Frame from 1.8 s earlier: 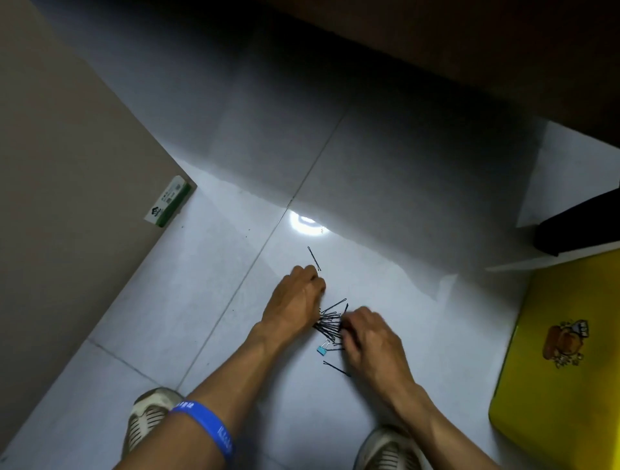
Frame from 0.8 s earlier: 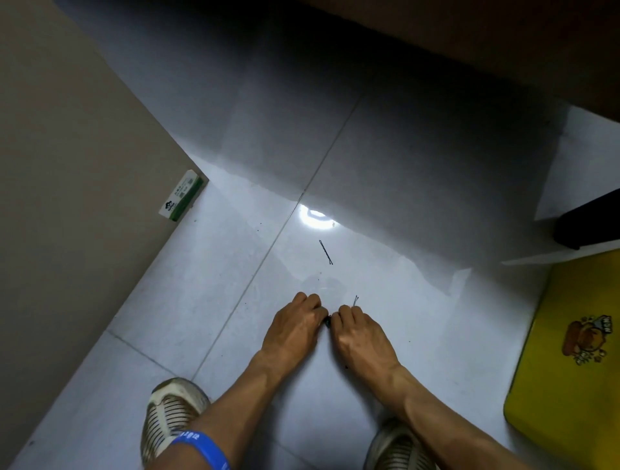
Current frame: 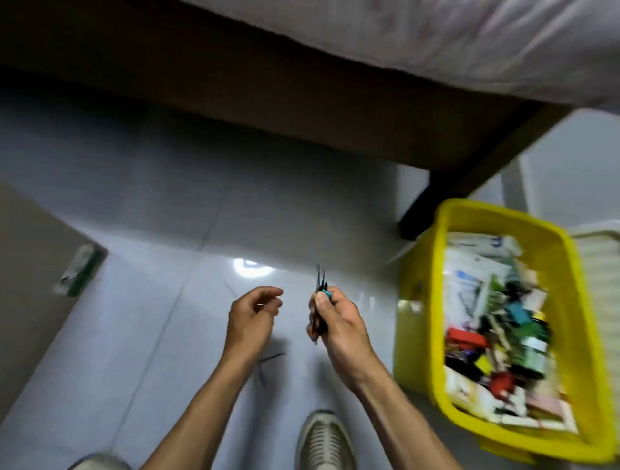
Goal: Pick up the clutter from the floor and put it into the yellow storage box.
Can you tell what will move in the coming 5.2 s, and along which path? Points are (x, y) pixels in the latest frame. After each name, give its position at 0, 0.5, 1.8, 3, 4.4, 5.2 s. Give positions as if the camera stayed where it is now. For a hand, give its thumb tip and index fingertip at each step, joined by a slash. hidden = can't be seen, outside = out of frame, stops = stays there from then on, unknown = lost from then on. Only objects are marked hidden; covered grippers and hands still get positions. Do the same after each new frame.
bunch of black hairpins with blue binder clip: (322, 302) (574, 333) hidden hidden hidden hidden
black hairpin: (231, 290) (231, 290) (231, 290) (223, 303) hidden hidden
black hairpin: (258, 338) (258, 338) (248, 314) (224, 304) hidden hidden
black hairpin: (272, 357) (272, 357) (272, 357) (261, 339) hidden hidden
black hairpin: (262, 374) (262, 374) (269, 362) (251, 332) hidden hidden
yellow storage box: (504, 329) (504, 329) (504, 329) (504, 329) (485, 324) (295, 255)
left hand: (275, 303)/(284, 292) (462, 302)/(482, 296) (237, 320)/(240, 325) (219, 311)/(224, 310) (444, 331)/(461, 316) (352, 349)/(338, 315)
right hand: (315, 297)/(313, 310) (596, 333)/(579, 313) (274, 376)/(277, 376) (274, 345)/(268, 354) (456, 403)/(455, 368) (401, 353)/(380, 328)

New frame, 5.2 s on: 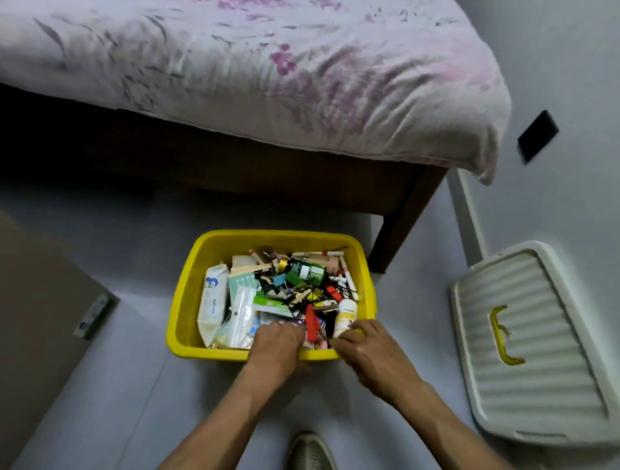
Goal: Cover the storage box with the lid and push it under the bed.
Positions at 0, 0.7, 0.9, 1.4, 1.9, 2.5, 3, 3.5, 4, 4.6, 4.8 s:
yellow storage box: (273, 296) (280, 308) stops
white lid with yellow handle: (531, 341) (562, 360) (546, 365) (513, 309) (276, 302) (272, 294) (281, 294) stops
left hand: (309, 360)/(299, 334) (445, 344)/(436, 301) (422, 338)/(418, 296) (371, 276)/(364, 202) (257, 322)/(249, 275) (289, 316)/(272, 280) (316, 336)/(301, 288) (315, 335)/(300, 289) (188, 303)/(190, 316) (187, 299)/(180, 288) (180, 314)/(178, 305)
right hand: (348, 360)/(330, 340) (582, 398)/(614, 386) (556, 383)/(565, 371) outside (335, 237)/(334, 215) (328, 289)/(334, 263) (354, 290)/(391, 278) (371, 289)/(375, 296) (272, 331)/(271, 309) stops

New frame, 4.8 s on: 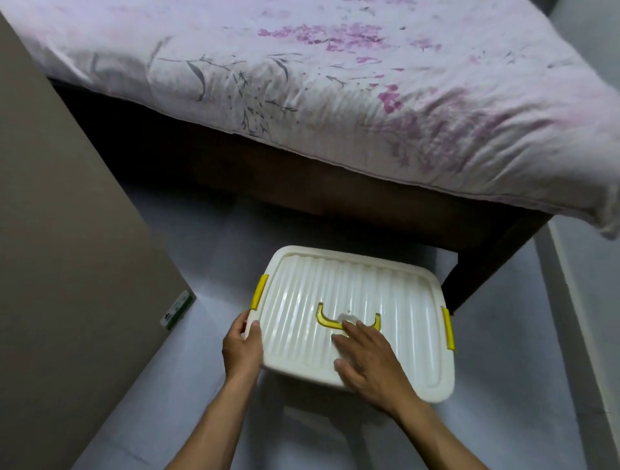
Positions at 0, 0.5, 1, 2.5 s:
yellow storage box: (351, 331) (349, 337) (348, 311) (377, 249)
white lid with yellow handle: (351, 318) (351, 319) (351, 293) (384, 237)
left hand: (251, 320)/(249, 311) (281, 371)/(252, 338) (276, 327)/(255, 297) (327, 235)/(330, 228)
right hand: (336, 356)/(334, 331) (420, 402)/(430, 367) (410, 380)/(423, 352) (423, 255)/(429, 255)

